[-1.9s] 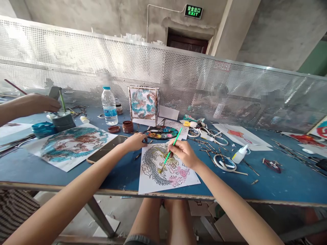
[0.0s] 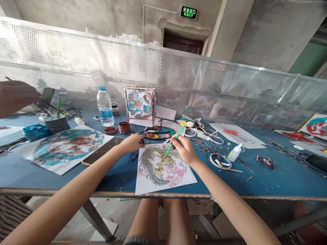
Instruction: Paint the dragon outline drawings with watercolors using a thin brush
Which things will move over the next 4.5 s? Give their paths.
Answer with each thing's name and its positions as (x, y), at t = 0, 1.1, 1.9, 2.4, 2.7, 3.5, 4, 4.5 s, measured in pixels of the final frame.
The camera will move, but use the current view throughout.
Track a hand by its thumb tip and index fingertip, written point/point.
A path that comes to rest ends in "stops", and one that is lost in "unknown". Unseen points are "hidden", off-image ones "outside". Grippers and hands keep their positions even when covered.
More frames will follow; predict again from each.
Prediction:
thin green paintbrush: (173, 144) (168, 144) (169, 147) (169, 150) (168, 144) (169, 151) (177, 137) (170, 141)
left hand: (145, 145)/(143, 143) (148, 144)/(147, 137) (147, 145)/(147, 139) (147, 145)/(148, 139) (146, 145)/(147, 139) (144, 143)/(148, 139) (144, 141)/(148, 136) (145, 141)/(149, 136)
right hand: (172, 139)/(171, 145) (164, 146)/(163, 150) (165, 147)/(165, 154) (167, 147)/(166, 154) (166, 145)/(163, 148) (166, 147)/(167, 155) (175, 136)/(172, 141) (167, 143)/(163, 144)

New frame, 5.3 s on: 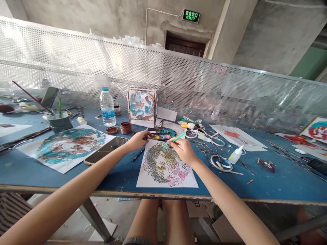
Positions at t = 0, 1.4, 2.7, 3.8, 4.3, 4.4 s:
right hand: (170, 142)/(167, 145) (169, 143)/(166, 145) (174, 138)/(169, 137) (169, 142)/(165, 143) (172, 140)/(168, 141) (174, 139)/(170, 139)

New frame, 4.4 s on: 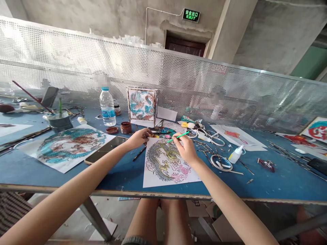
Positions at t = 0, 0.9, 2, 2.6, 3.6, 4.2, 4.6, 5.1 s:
thin green paintbrush: (177, 137) (176, 139) (177, 137) (184, 136) (185, 136) (183, 136) stops
left hand: (149, 140)/(152, 135) (149, 142)/(153, 136) (148, 141)/(152, 137) (148, 142)/(153, 143) stops
right hand: (174, 139)/(170, 139) (172, 140)/(168, 142) (174, 137)/(171, 139) (182, 132)/(182, 139) (183, 132)/(182, 138) (181, 134)/(180, 138) stops

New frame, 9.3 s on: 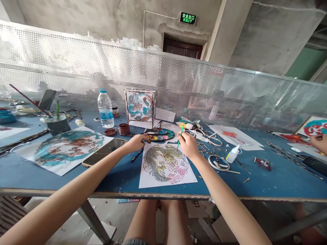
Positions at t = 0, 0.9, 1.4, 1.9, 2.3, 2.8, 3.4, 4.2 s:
thin green paintbrush: (180, 137) (179, 138) (181, 138) (179, 137) (177, 136) (175, 137) (173, 138) (177, 135)
right hand: (178, 135)/(177, 140) (177, 135)/(178, 142) (178, 135)/(177, 141) (177, 135)/(177, 141) (179, 134)/(176, 136) (175, 137)/(172, 138) (172, 138)/(169, 140) (177, 134)/(173, 134)

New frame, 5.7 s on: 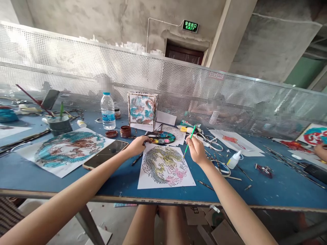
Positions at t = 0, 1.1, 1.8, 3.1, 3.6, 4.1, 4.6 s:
thin green paintbrush: (189, 142) (184, 146) stops
yellow and pink dragon outline drawing: (165, 165) (159, 158) stops
left hand: (143, 146)/(151, 143) (141, 140)/(148, 138) stops
right hand: (189, 138)/(186, 142) (184, 144)/(181, 148) (184, 144)/(181, 148) (183, 145)/(181, 150) stops

